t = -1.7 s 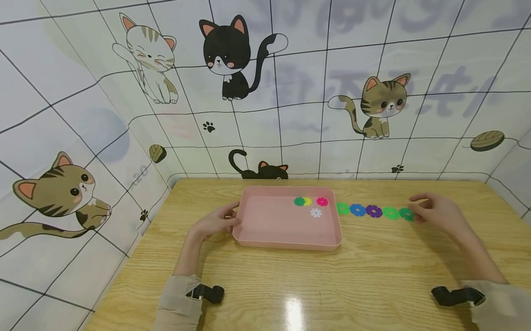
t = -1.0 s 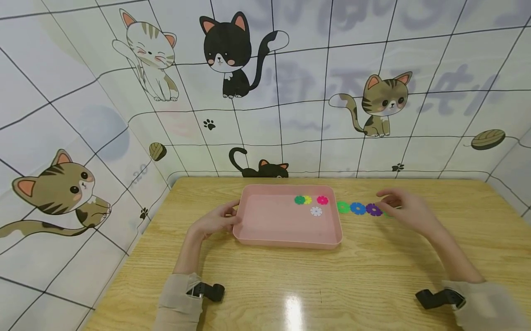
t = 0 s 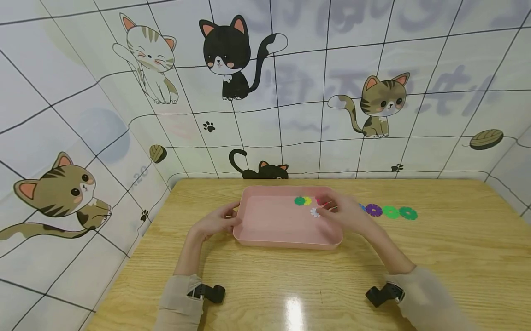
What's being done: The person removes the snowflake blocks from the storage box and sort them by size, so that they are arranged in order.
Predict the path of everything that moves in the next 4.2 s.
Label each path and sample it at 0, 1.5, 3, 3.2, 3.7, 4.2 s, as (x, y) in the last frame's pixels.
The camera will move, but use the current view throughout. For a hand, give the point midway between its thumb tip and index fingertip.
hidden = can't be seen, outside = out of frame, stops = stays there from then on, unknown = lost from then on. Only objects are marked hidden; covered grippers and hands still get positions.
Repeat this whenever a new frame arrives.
white snowflake block: (314, 212) (305, 217) (373, 193) (388, 195) (416, 203) (426, 212)
right hand: (320, 205) (306, 218) (378, 192) (394, 193) (425, 204) (435, 212)

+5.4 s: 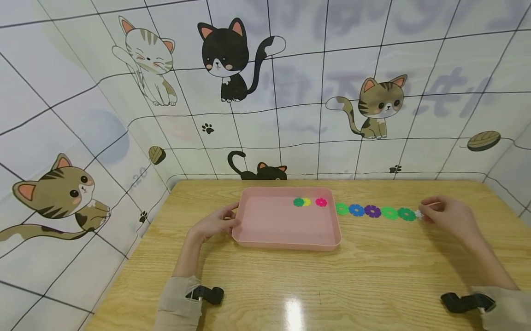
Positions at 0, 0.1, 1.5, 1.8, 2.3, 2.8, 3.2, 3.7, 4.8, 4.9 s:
small dark green snowflake block: (299, 201) (299, 201) (299, 201) (299, 201) (299, 201) (300, 205) (301, 207) (300, 209) (322, 199) (328, 196)
right hand: (426, 206) (420, 204) (345, 195) (324, 198) (301, 202) (300, 204) (301, 208) (302, 208) (326, 201) (332, 199)

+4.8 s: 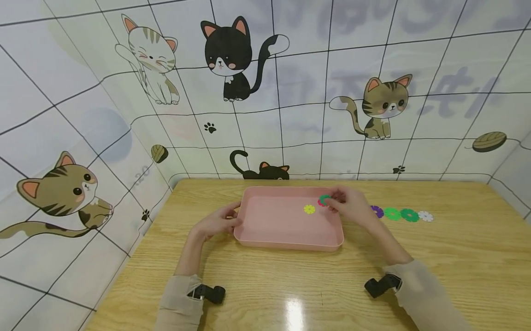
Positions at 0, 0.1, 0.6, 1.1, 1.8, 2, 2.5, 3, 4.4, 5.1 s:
small dark green snowflake block: (324, 200) (330, 197) (355, 193) (382, 192) (429, 203) (439, 210) (440, 216) stops
right hand: (329, 201) (335, 199) (361, 195) (388, 194) (437, 204) (450, 210) (451, 216) (452, 212) (363, 196) (317, 200)

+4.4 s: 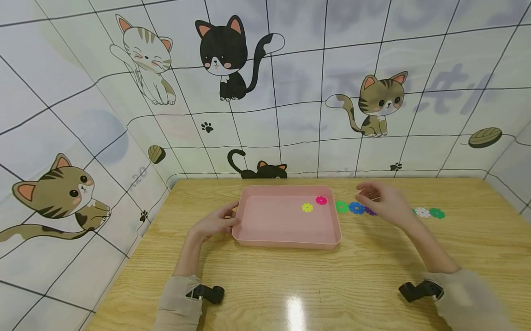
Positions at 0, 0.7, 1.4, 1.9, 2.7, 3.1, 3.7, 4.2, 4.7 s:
yellow snowflake block: (308, 208) (308, 208) (306, 207) (307, 211) (308, 205) (322, 202) (365, 195) (403, 195) (445, 198)
right hand: (360, 194) (315, 198) (307, 206) (308, 213) (311, 204) (326, 200) (372, 196) (411, 195) (450, 198)

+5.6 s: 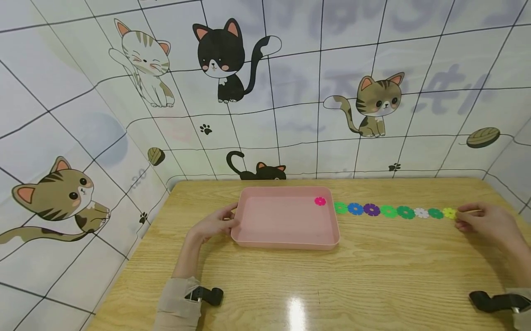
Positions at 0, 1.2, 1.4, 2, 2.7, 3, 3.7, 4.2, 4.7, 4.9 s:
bright pink snowflake block: (320, 201) (320, 201) (320, 201) (320, 201) (320, 201) (314, 203) (305, 212) (300, 219) (300, 211) (306, 206)
right hand: (466, 212) (407, 195) (392, 194) (348, 192) (312, 196) (309, 200) (306, 210) (300, 218) (304, 210) (309, 205)

